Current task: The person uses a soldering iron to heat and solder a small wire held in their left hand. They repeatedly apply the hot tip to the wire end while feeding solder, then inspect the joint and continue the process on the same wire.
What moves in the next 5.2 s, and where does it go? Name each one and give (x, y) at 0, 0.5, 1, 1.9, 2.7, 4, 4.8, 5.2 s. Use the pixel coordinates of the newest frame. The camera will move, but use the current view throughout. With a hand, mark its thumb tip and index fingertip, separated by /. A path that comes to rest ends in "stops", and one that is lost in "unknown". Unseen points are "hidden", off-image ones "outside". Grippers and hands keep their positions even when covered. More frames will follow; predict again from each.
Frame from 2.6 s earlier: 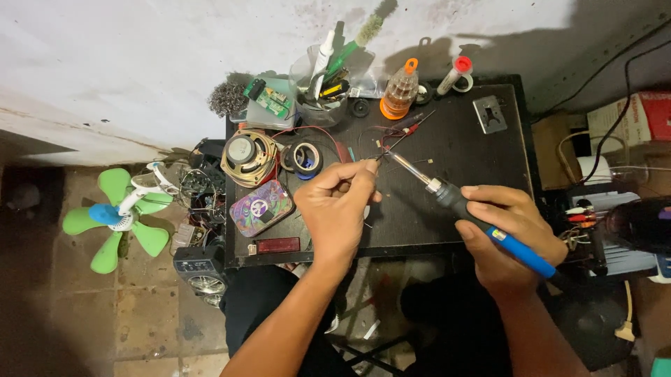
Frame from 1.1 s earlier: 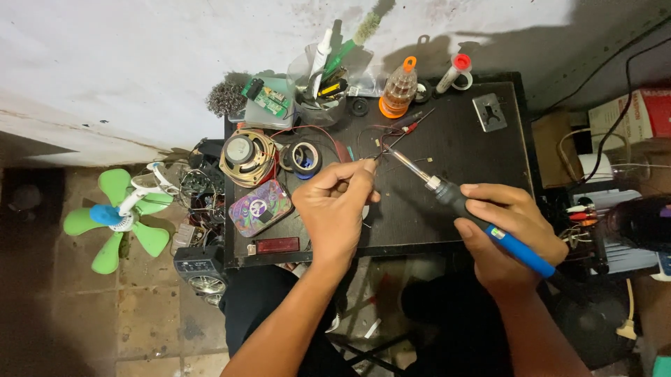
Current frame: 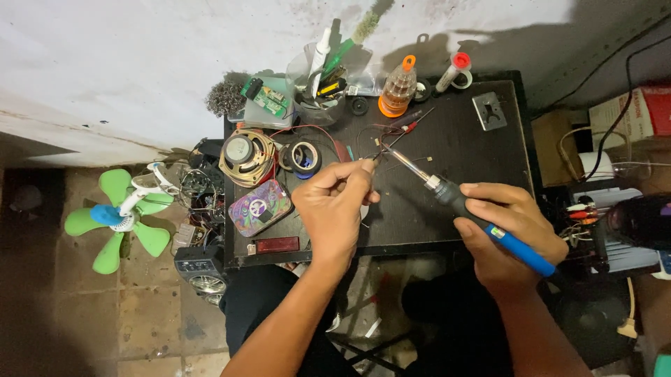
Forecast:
blue soldering iron: (468, 209) (478, 206) (491, 198) (584, 191) (511, 199) (504, 210) (513, 213) (511, 213)
short black wire: (376, 156) (378, 155) (392, 154) hidden (429, 185) (441, 186) (451, 188) (451, 188)
left hand: (366, 165)/(372, 168) (366, 165)/(376, 170) (382, 164)/(393, 168) (439, 191)/(432, 183) (431, 205)/(423, 197) (437, 187)/(434, 181) (429, 159)/(428, 158) (440, 166)/(437, 166)
right hand: (457, 217)/(467, 206) (469, 213)/(481, 201) (490, 203)/(502, 196) (565, 183)/(569, 179) (474, 227)/(485, 206) (478, 225)/(485, 214) (488, 216)/(495, 213) (486, 213)/(492, 210)

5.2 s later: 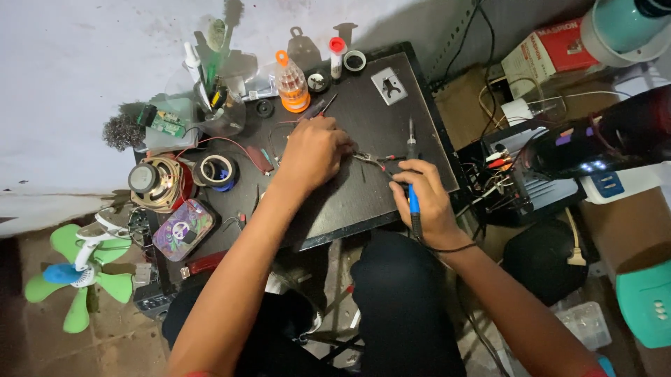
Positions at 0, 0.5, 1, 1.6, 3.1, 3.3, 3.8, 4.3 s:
blue soldering iron: (413, 176) (413, 172) (428, 157) (431, 157) (414, 115) (406, 105) (401, 101) (400, 103)
short black wire: (361, 168) (361, 168) (353, 153) (354, 161) stops
left hand: (348, 147)/(346, 147) (341, 145)/(338, 131) (357, 164)/(349, 151) (333, 150)/(337, 137) (333, 137)/(335, 139) stops
right hand: (393, 182)/(395, 177) (390, 184)/(396, 178) (408, 167)/(411, 162) (419, 161)/(412, 161) (434, 99)/(426, 102) (424, 85)/(417, 92) (415, 79)/(410, 86) (415, 80)/(409, 88)

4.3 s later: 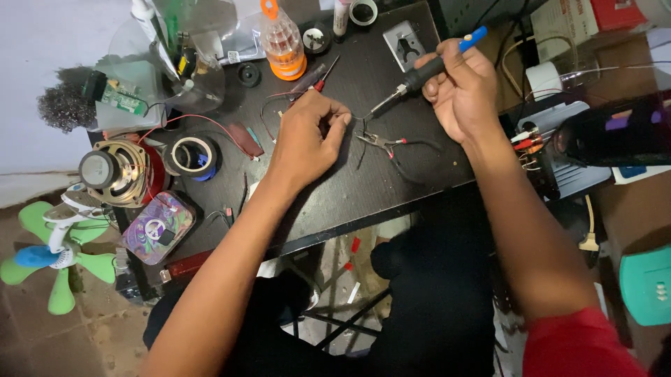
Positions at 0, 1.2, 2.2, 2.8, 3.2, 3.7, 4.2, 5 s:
blue soldering iron: (426, 72) (426, 72) (439, 143) (413, 172) (411, 171) (409, 172) (410, 172) (425, 170)
right hand: (449, 43)/(439, 52) (449, 42)/(440, 51) (439, 156)/(433, 144) (413, 189)/(404, 178) (412, 192)/(402, 179) (409, 194)/(400, 180) (411, 191)/(400, 179) (422, 180)/(412, 162)

